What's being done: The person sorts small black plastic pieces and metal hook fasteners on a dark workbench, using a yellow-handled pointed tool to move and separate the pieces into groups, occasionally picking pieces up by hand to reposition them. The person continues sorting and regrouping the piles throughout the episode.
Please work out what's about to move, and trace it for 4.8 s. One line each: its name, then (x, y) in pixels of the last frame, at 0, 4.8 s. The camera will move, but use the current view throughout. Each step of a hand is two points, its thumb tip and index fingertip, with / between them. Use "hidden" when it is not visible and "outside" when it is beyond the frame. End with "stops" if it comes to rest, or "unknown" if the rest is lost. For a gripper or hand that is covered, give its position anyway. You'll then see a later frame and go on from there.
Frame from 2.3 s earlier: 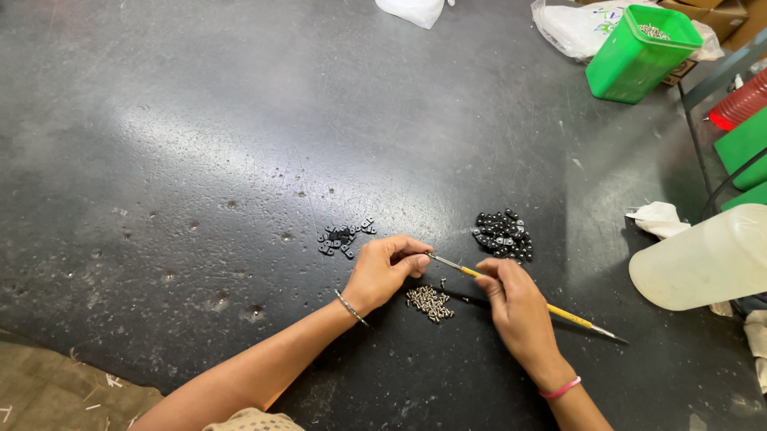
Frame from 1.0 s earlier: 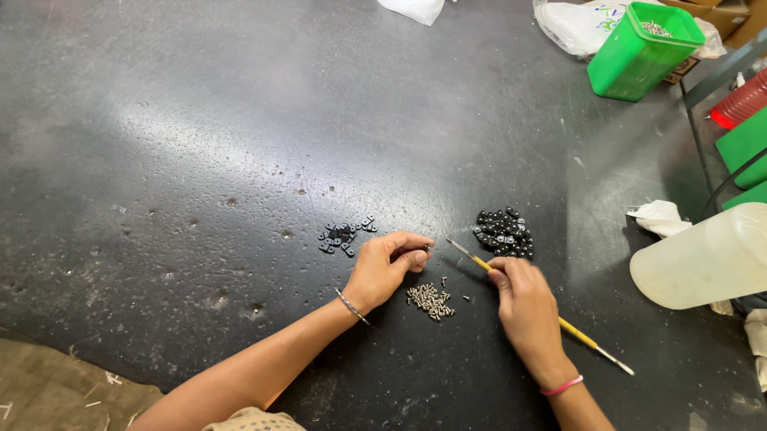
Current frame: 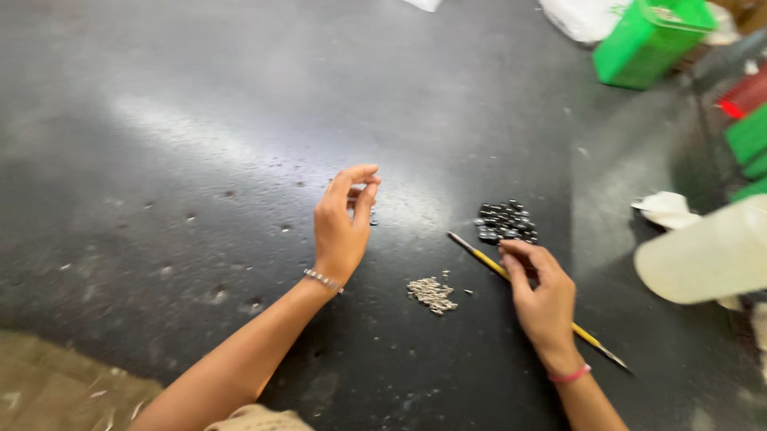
right hand: (509, 256)/(507, 242) (425, 258)/(426, 231)

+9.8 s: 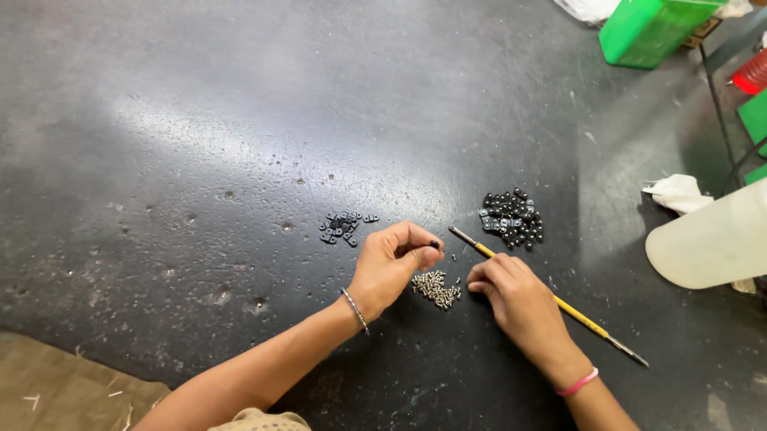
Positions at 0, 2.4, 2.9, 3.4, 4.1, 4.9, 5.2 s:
small black plastic piece: (435, 245) hidden (536, 232) hidden hidden hidden hidden
small black plastic piece: hidden hidden hidden hidden (421, 240) (441, 259) (440, 258)

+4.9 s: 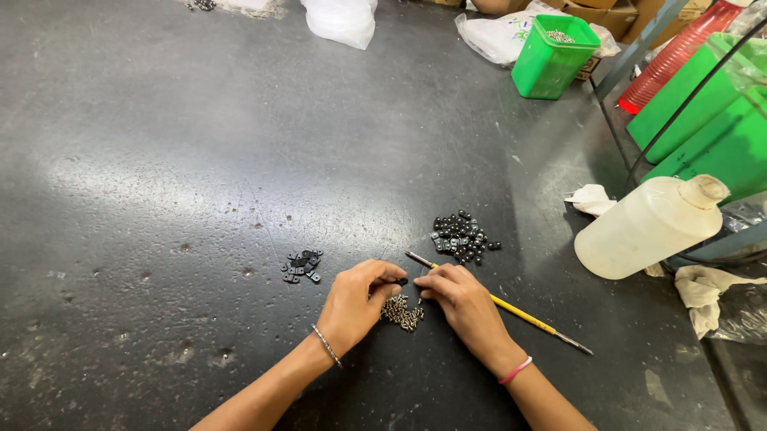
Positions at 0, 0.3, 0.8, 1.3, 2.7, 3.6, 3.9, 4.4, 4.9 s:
small black plastic piece: (403, 281) (402, 281) (402, 282) (409, 287) (419, 289) (400, 270) (403, 275) (400, 278) (408, 276)
left hand: (396, 288)/(400, 273) (395, 287)/(399, 274) (397, 289)/(397, 275) (402, 293)/(398, 286) (412, 292)/(410, 285) (398, 278)/(400, 271) (401, 283)/(401, 276) (399, 283)/(397, 279) (401, 282)/(406, 277)

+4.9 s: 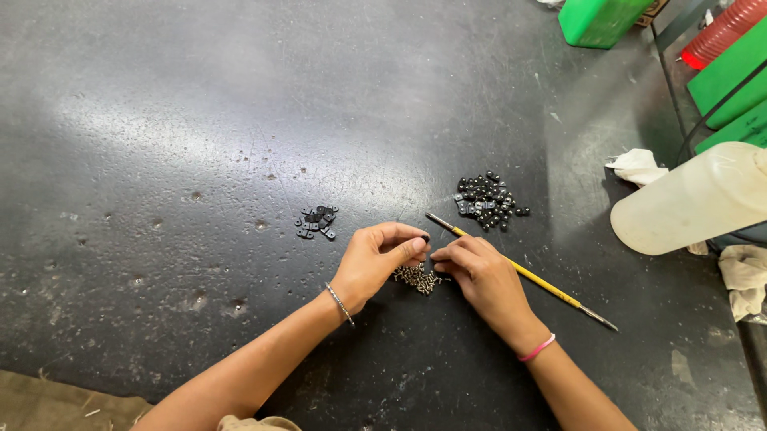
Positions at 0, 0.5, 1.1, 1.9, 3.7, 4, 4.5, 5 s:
yellow-handled pointed tool: (523, 271) (523, 271) (523, 271) (523, 271) hidden (512, 260) (509, 262) (505, 269)
small black plastic piece: (425, 237) (424, 238) (442, 253) (443, 263) hidden hidden (401, 221) (400, 226)
left hand: (418, 243)/(424, 238) (418, 242)/(421, 241) (432, 259)/(432, 256) (436, 269)/(435, 264) (411, 199)/(418, 196) (395, 216)/(402, 209) (395, 223)/(401, 217) (398, 231)/(402, 222)
right hand: (441, 269)/(439, 257) (452, 255)/(451, 248) (453, 258)/(454, 252) (454, 264)/(450, 256) unknown

